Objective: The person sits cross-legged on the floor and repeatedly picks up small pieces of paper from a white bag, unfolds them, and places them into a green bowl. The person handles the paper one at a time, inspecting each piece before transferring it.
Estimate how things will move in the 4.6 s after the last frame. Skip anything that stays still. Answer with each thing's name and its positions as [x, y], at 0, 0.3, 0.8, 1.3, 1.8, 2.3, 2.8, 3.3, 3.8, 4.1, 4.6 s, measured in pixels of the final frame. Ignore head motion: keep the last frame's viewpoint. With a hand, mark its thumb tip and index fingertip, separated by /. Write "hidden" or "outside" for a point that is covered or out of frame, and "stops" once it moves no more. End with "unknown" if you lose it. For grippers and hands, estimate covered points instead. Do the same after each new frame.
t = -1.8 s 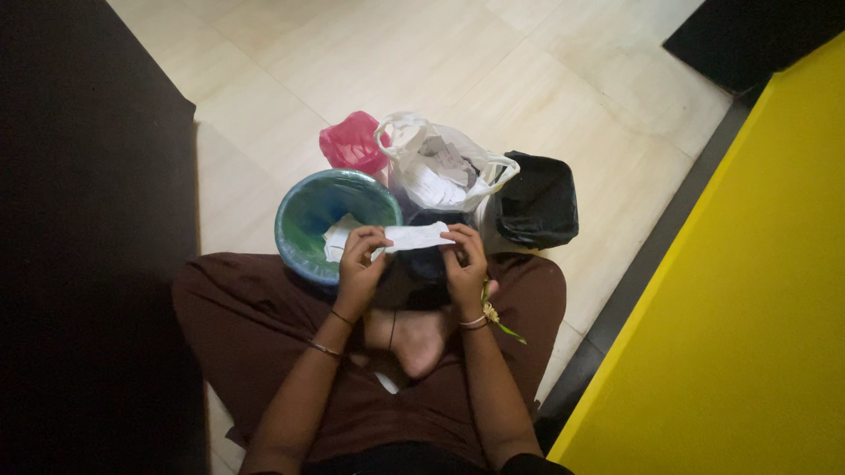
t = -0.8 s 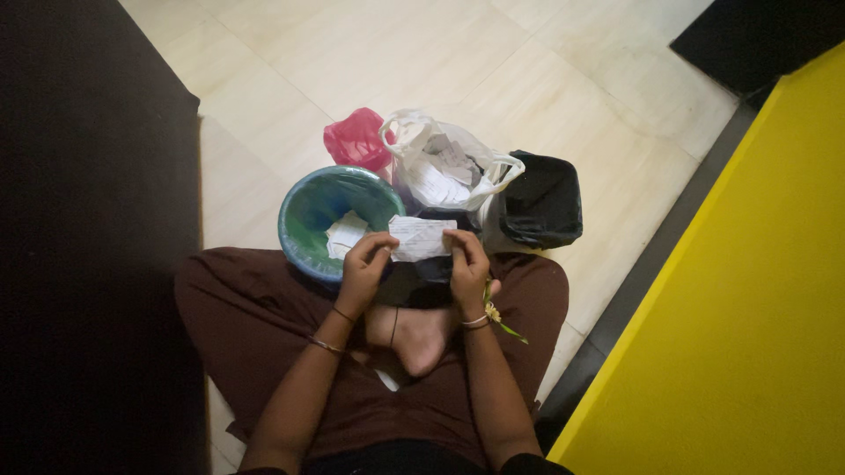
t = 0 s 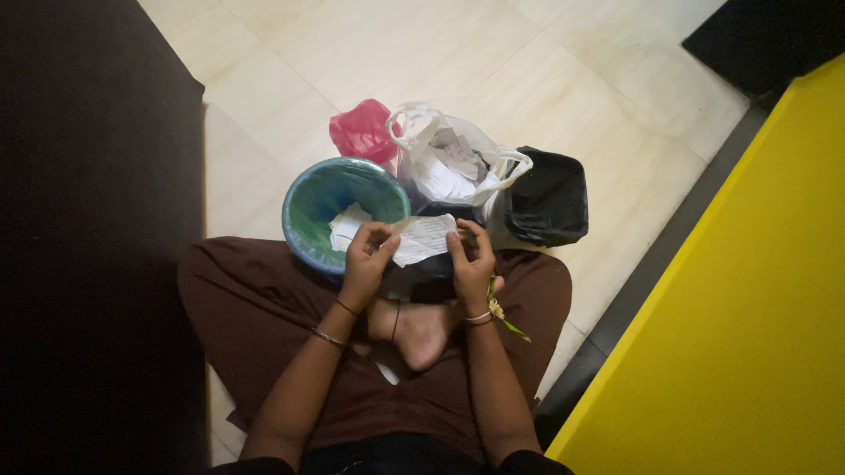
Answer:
rectangular white paper scrap: [424, 237] [422, 234] [420, 236] [418, 231] [415, 241] [417, 231] [418, 234] [419, 231] [339, 207] [367, 218] [367, 218]
left hand: [397, 240]/[391, 231] [390, 245]/[395, 239] [397, 242]/[393, 238] [386, 243]/[392, 236] [394, 241]/[393, 236] [383, 248]/[392, 236] [391, 242]/[387, 235] [389, 242]/[392, 233] [336, 228]/[330, 213] [347, 236]/[342, 230] [350, 234]/[346, 230]
right hand: [452, 238]/[457, 226] [456, 243]/[447, 233] [447, 239]/[449, 230] [448, 239]/[444, 228] [442, 237]/[444, 228] [446, 242]/[441, 229] [442, 237]/[444, 231] [450, 236]/[454, 223] [463, 227]/[472, 209] [465, 146]/[463, 139] [448, 143]/[451, 137]

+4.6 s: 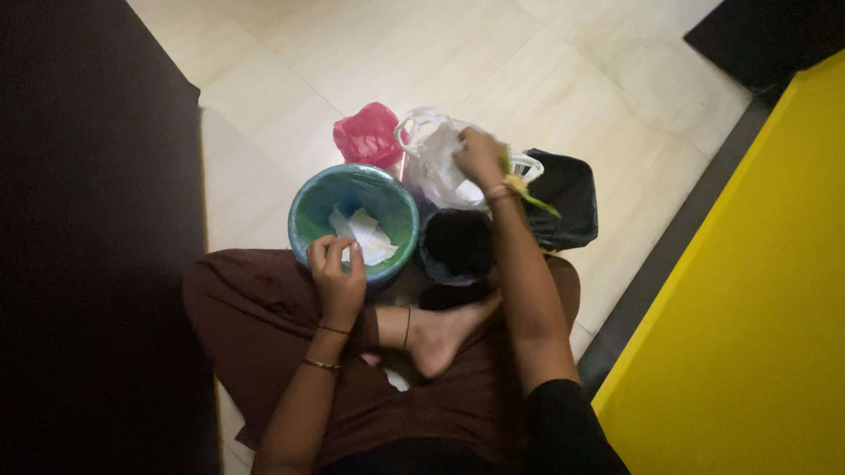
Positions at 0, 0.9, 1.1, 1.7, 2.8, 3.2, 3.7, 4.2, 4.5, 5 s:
long white paper scrap: hidden [448, 223] [441, 251] [434, 243] [433, 239] [435, 236] [432, 240] [436, 242] [435, 239] [435, 234]
left hand: [356, 247]/[352, 243] [432, 245]/[434, 247] [420, 256]/[422, 256] [404, 248]/[408, 241] [401, 251]/[409, 240] [408, 250]/[409, 242] [408, 244]/[404, 248] [411, 250]/[408, 244] stops
right hand: [454, 150]/[457, 143] [462, 234]/[460, 228] [463, 234]/[475, 212] [465, 239]/[461, 232] [460, 239]/[456, 232] [464, 249]/[453, 235] [462, 238]/[462, 240] [464, 234]/[460, 234] [464, 233]/[469, 221] [466, 236]/[462, 229]

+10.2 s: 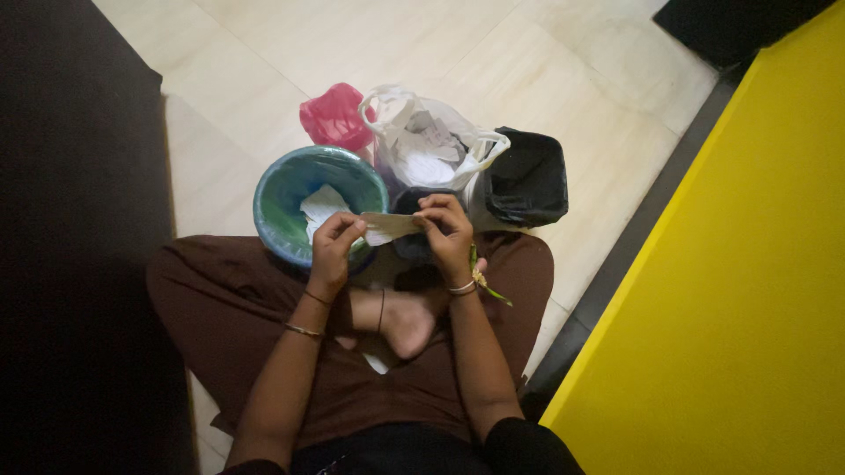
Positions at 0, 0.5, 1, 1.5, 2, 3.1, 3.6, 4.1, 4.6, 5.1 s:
long white paper scrap: [391, 227] [375, 217] [303, 222] stops
angular white paper scrap: hidden hidden hidden hidden hidden [464, 194] [458, 192] [453, 202] [392, 217] [382, 226]
left hand: [359, 225]/[363, 229] [339, 220]/[341, 224] [315, 217]/[302, 204] [316, 221]/[309, 211] [320, 223]/[315, 213] [324, 222]/[318, 212] [324, 222]/[318, 211] [325, 222]/[320, 212] [354, 231]/[345, 204] [342, 240]/[357, 220]
right hand: [417, 221]/[418, 218] [424, 217]/[425, 212] [439, 175]/[445, 169] [407, 175]/[399, 134] [413, 154]/[409, 148] [470, 178]/[469, 160] [473, 181]/[467, 165] [468, 187]/[468, 169] [409, 209]/[416, 184] [400, 220]/[394, 210]

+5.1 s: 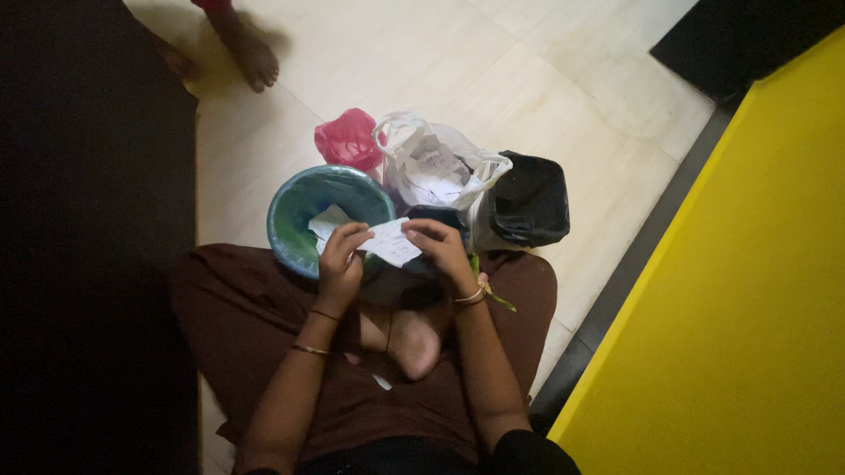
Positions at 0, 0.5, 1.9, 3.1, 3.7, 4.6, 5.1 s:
angular white paper scrap: [392, 241] [385, 223] [393, 227] [401, 223] stops
left hand: [354, 253]/[369, 234] [363, 236]/[357, 235] [366, 238]/[367, 225] [373, 244]/[372, 234] [369, 233]/[369, 229] [371, 242]/[372, 229] [372, 240]/[372, 233]
right hand: [410, 237]/[405, 227] [416, 243]/[410, 226] [424, 233]/[416, 223] [434, 236]/[421, 220] [428, 222]/[429, 219] [439, 235]/[427, 212] [437, 233]/[422, 220]

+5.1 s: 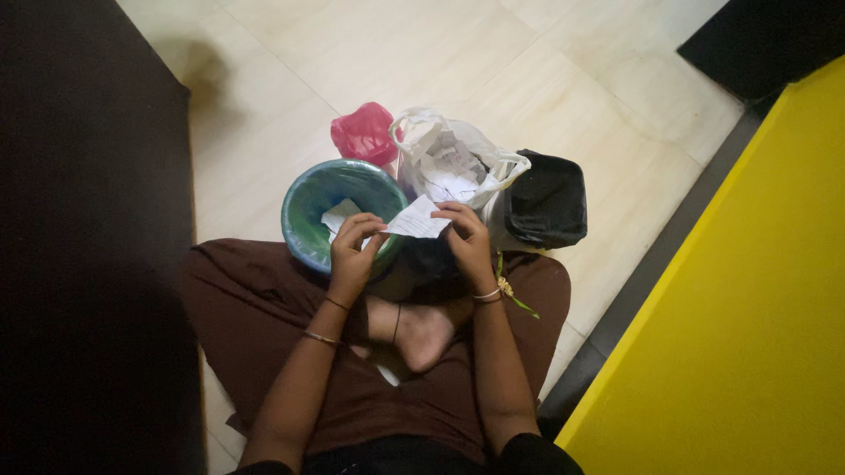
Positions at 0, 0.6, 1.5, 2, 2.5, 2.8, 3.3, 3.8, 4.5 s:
angular white paper scrap: [417, 219] [411, 223] [358, 205] [351, 218] stops
small white paper scrap: hidden hidden hidden hidden hidden hidden [462, 149] [410, 210] [411, 224]
left hand: [384, 235]/[384, 227] [378, 228]/[377, 229] [340, 226]/[334, 232] [333, 228]/[327, 237] [350, 231]/[337, 241] [346, 231]/[335, 242] [348, 231]/[337, 242] [381, 243]/[374, 237] [398, 231]/[388, 208]
right hand: [449, 229]/[435, 216] [438, 218]/[437, 216] [464, 208]/[461, 204] [431, 172]/[430, 162] [414, 182]/[412, 180] [420, 166]/[425, 166] [469, 156]/[468, 137] [426, 223]/[427, 214] [439, 226]/[428, 227]

